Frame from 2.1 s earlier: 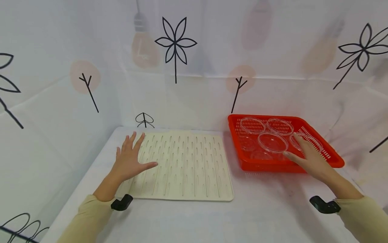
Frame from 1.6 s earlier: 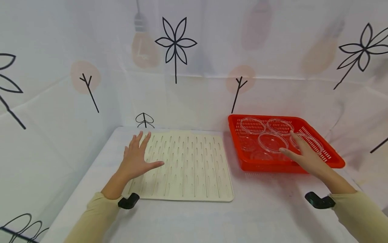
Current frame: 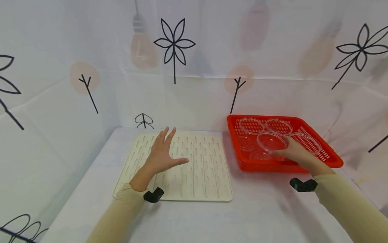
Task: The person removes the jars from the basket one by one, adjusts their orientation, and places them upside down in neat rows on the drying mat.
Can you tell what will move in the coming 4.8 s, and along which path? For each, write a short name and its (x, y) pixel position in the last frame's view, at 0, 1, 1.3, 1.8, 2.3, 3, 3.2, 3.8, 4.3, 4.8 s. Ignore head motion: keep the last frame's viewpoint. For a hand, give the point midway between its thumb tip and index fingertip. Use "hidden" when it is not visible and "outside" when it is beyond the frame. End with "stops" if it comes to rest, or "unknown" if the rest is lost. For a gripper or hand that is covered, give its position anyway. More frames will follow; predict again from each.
clear plastic jar: (267, 148) (265, 143) (265, 142) (264, 137) (259, 133) (248, 133) (244, 133) (233, 137) (229, 139) (224, 137)

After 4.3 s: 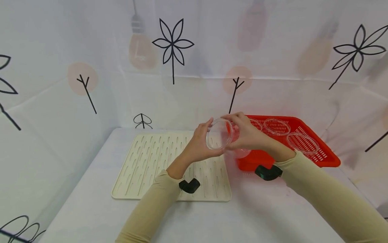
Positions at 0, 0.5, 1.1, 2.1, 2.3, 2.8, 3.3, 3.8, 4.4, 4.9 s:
clear plastic jar: (228, 138) (223, 137) (222, 135) (219, 128) (218, 126) (218, 127) (216, 128) (213, 129) (211, 129) (208, 129)
left hand: (224, 134) (220, 137) (214, 136) (207, 134) (207, 133) (208, 132) (209, 140) (210, 143) (202, 145) (183, 152)
right hand: (229, 133) (229, 133) (241, 127) (235, 140) (231, 142) (231, 138) (233, 131) (229, 130) (226, 130) (222, 131)

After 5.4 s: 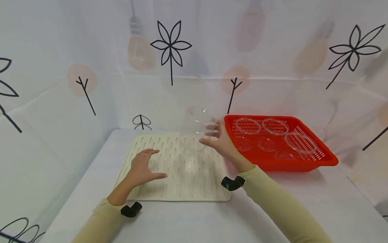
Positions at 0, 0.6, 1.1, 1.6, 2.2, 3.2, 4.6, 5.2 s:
clear plastic jar: (197, 129) (191, 131) (185, 131) (179, 132) (169, 133) (160, 137) stops
left hand: (168, 164) (149, 175) (133, 184) (129, 186) (128, 187) stops
right hand: (211, 130) (203, 132) (197, 132) (190, 133) (178, 131) (172, 134) (189, 137) (205, 135)

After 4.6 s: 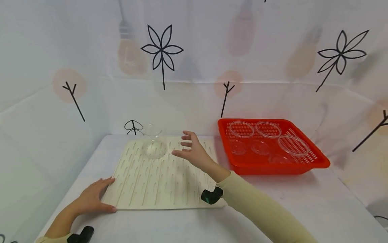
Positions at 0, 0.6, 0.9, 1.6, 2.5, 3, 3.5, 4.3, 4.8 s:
right hand: (183, 142) (199, 139) (207, 138) (224, 132) (246, 119) (257, 120) (254, 129) (251, 132) (247, 130)

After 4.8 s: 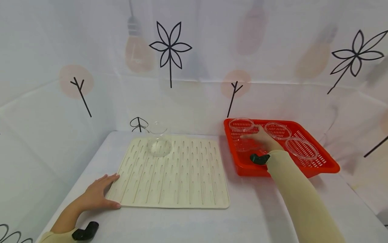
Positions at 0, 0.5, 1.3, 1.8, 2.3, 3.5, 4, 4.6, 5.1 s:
clear plastic jar: (242, 135) (243, 130) (244, 128) (244, 128) (240, 129) (224, 138) (219, 142) (209, 142) (207, 144)
right hand: (254, 131) (256, 126) (256, 122) (256, 123) (252, 124) (237, 137) (228, 140) (220, 144) (217, 146)

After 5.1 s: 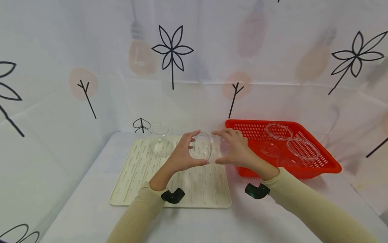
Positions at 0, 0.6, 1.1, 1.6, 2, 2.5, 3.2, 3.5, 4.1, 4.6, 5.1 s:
clear plastic jar: (210, 146) (208, 144) (207, 140) (208, 137) (208, 137) (209, 138) (207, 141) (207, 140) (207, 135) (206, 132) (204, 132)
left hand: (210, 147) (202, 145) (198, 142) (197, 141) (197, 143) (199, 147) (203, 155) (203, 155) (191, 155) (171, 164) (152, 174)
right hand: (219, 148) (228, 140) (230, 144) (223, 151) (224, 149) (228, 144) (224, 140) (221, 140) (220, 134) (217, 130) (214, 130)

